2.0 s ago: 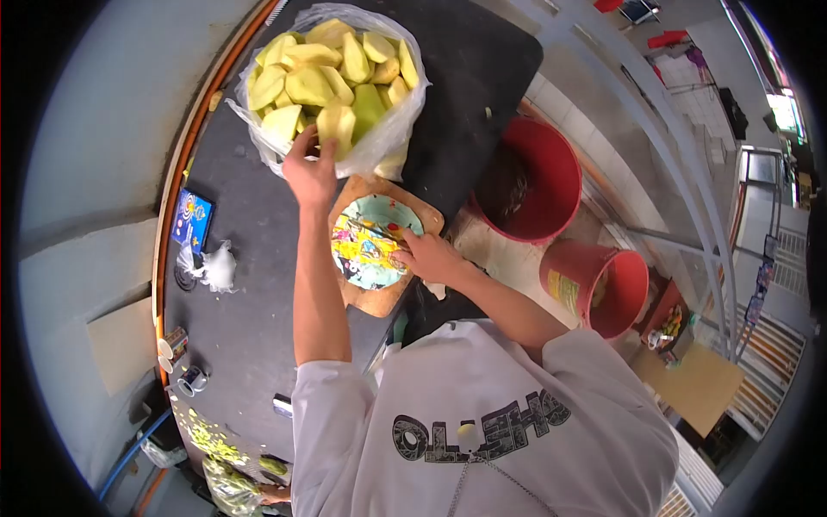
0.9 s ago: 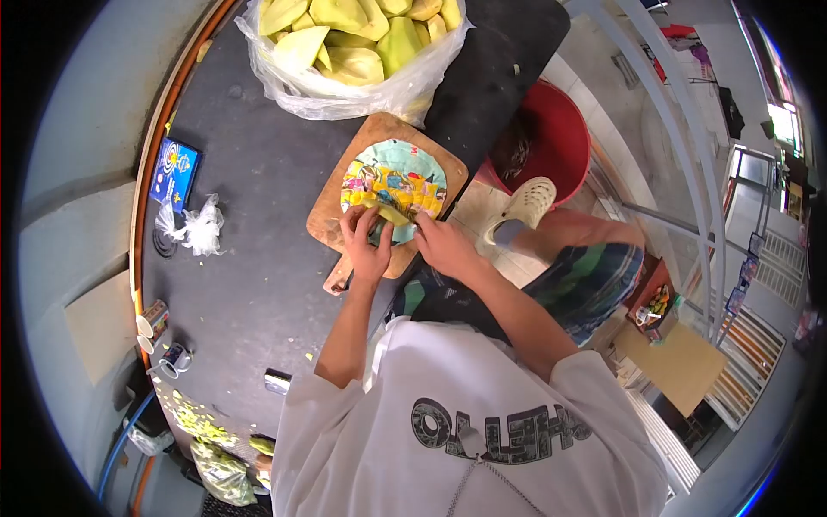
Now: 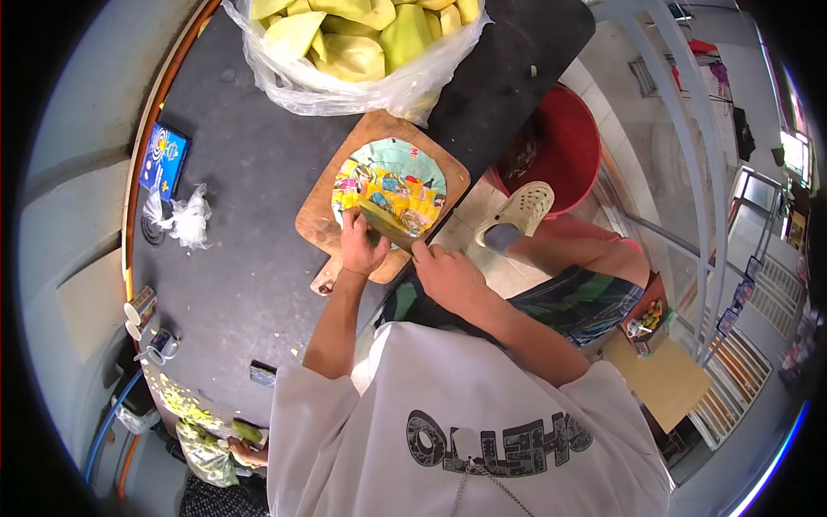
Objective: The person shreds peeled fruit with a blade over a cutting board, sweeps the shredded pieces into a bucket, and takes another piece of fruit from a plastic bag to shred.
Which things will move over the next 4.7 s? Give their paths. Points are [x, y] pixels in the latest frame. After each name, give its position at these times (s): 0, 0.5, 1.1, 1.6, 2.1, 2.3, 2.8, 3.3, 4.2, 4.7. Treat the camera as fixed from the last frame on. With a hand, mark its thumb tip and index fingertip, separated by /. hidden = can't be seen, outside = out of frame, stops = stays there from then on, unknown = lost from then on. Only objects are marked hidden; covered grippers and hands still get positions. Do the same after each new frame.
kitchen knife: [402, 238] [401, 236] [400, 231] [403, 238] [404, 235] [394, 223] [395, 235] stops
right hand: [419, 264]/[426, 256] [425, 265]/[426, 256] [417, 255]/[423, 241] [427, 264]/[430, 256] [425, 258]/[429, 251] [413, 245]/[416, 237] [422, 263]/[421, 249] [425, 262]/[425, 252] [418, 265]/[425, 254] [411, 255]/[419, 239]

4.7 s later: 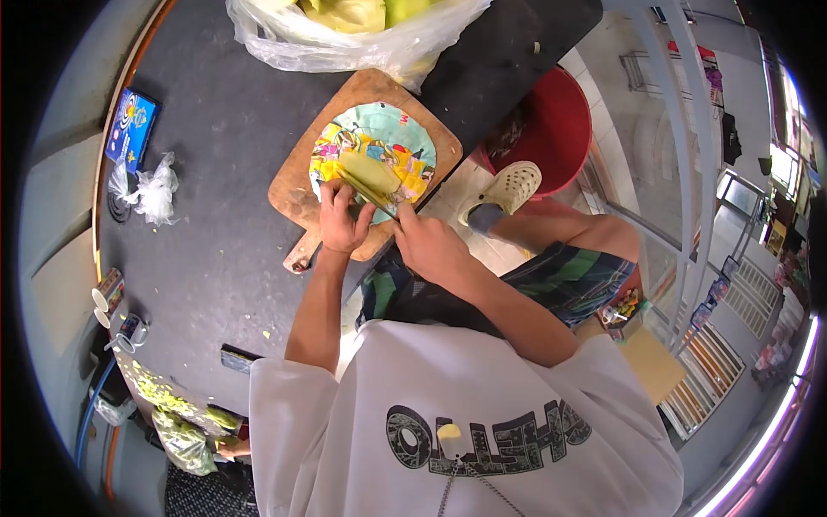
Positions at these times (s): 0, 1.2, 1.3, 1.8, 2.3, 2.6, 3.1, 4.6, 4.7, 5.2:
kitchen knife: [385, 209] [435, 183] [435, 184] [444, 186] [422, 178] [389, 175] [388, 172] [381, 184] stops
left hand: [373, 204]/[355, 183] [385, 204]/[357, 189] [387, 199]/[358, 185] [400, 192]/[386, 159] [379, 200]/[366, 167] [371, 212]/[365, 196] [376, 201]/[369, 181] [370, 205]/[369, 194] stops
right hand: [396, 231]/[406, 214] [441, 213]/[450, 201] [442, 214]/[453, 203] [454, 218]/[465, 213] [436, 209]/[445, 200] [409, 201]/[415, 182] [412, 190]/[416, 181] [405, 201]/[409, 189] stops

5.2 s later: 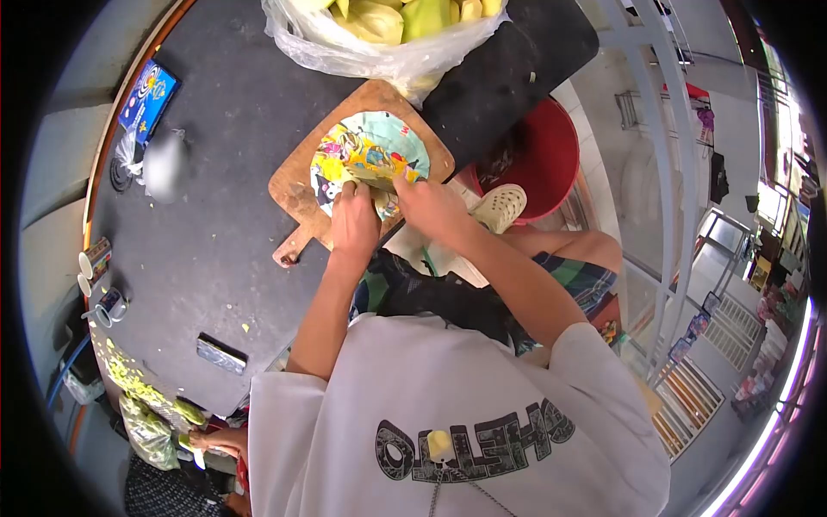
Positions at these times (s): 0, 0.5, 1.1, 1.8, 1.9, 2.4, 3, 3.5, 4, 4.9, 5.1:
kitchen knife: [381, 182] [378, 186] [378, 184] [373, 195] [379, 190] [374, 193] [377, 196] [374, 206] [371, 209] [377, 208] [379, 209]
right hand: [400, 200]/[405, 188] [397, 203]/[403, 191] [396, 207]/[401, 195] [397, 206]/[401, 196] [401, 212]/[404, 204] [398, 212]/[400, 203] [397, 215]/[400, 202] [400, 219]/[402, 211] [395, 225]/[396, 205] [395, 222]/[395, 200] [397, 228]/[396, 208]

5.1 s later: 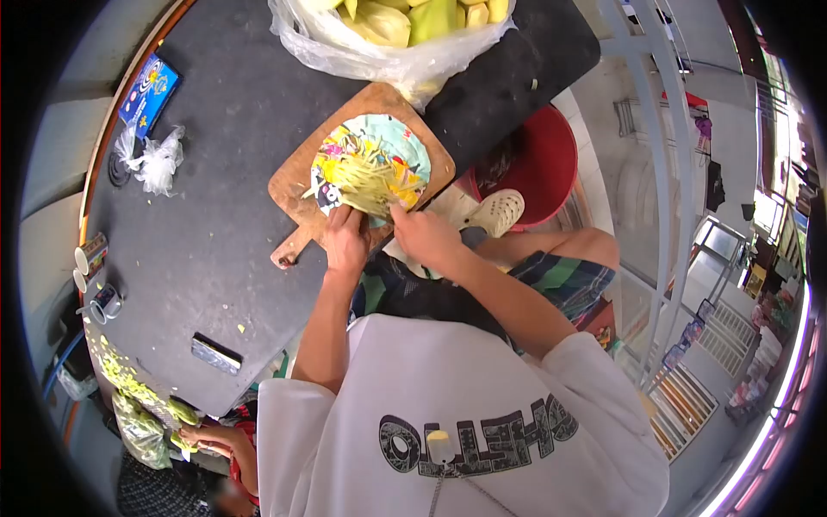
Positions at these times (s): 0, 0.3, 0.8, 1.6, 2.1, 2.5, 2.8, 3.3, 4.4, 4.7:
kitchen knife: [380, 212] [375, 214] [374, 215] [374, 219] [373, 219] [377, 211] [403, 200] [416, 189] [393, 199] [397, 200]
peeled green mango piece: [364, 184] [364, 185] [363, 186] [363, 186] [363, 184] [365, 180] [369, 180] [370, 178] [376, 165] [377, 164]
left hand: [362, 220]/[365, 213] [362, 219]/[364, 212] [370, 224]/[365, 210] [365, 229]/[363, 214] [359, 227]/[359, 211] [352, 222]/[349, 207] [340, 214]/[323, 201] [350, 201]/[342, 193] [317, 188]/[310, 183] [313, 193]/[306, 191]
right hand: [397, 232]/[397, 211] [395, 229]/[397, 212] [393, 235]/[394, 212] [390, 237]/[397, 228] [387, 239]/[392, 228] [388, 228]/[397, 220] [409, 220]/[420, 213] [420, 214]/[430, 207] [402, 219]/[415, 216] [405, 219]/[417, 217]

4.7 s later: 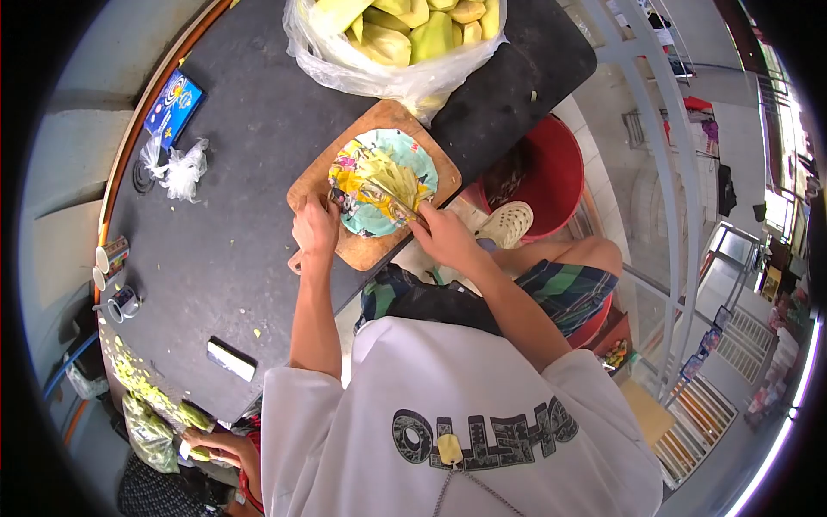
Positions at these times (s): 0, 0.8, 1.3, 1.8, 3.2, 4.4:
kitchen knife: [406, 207] [406, 203] [424, 208] [441, 200] [458, 155] [414, 191]
round colorful patterned pad: [382, 182] [383, 182] [385, 178] [383, 183] [363, 179] [344, 201]
peeled green mango piece: [388, 176] [390, 174] [400, 173] [391, 176] [417, 147] [417, 147]
left hand: [329, 202]/[322, 200] [351, 208]/[347, 193] [381, 201]/[418, 183] [341, 205]/[318, 190] [348, 186]/[350, 191] [392, 242]/[395, 245]
right hand: [414, 224]/[425, 222] [419, 224]/[425, 208] [447, 231]/[443, 205] [448, 225]/[453, 210] [454, 175]/[456, 175] [419, 215]/[425, 215]

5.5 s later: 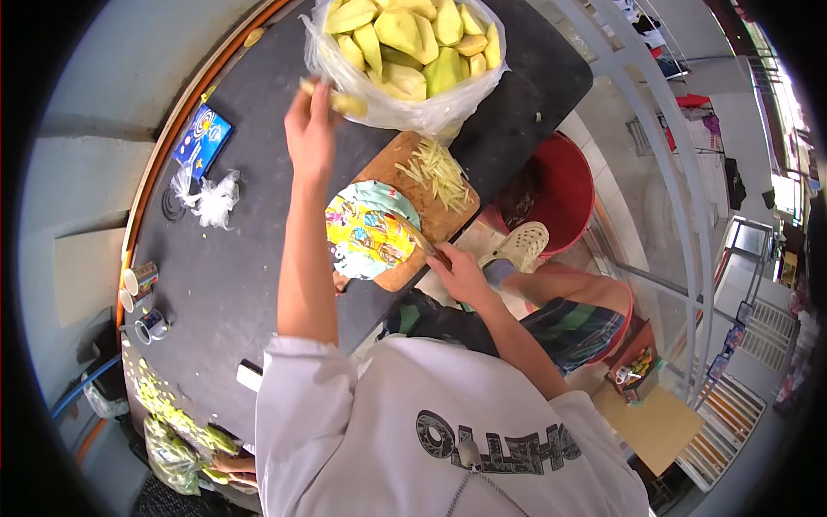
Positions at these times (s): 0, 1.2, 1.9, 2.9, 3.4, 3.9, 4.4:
kitchen knife: [423, 242] [394, 245] [390, 249] [392, 252] [394, 246] [421, 237] [450, 228]
peeled green mango piece: [335, 98] [369, 235] [371, 234] [375, 234] [379, 230] [390, 223] [392, 221]
left hand: [323, 85]/[329, 78] [361, 243]/[359, 236] [369, 240]/[363, 229] [369, 240]/[363, 227] [367, 235]/[366, 231] [380, 228]/[373, 220] [415, 231]/[397, 198]
right hand: [430, 262]/[436, 251] [408, 268]/[416, 260] [410, 274]/[415, 265] [413, 278]/[416, 267] [407, 265]/[413, 259] [429, 254]/[440, 251] [459, 251]/[469, 252]

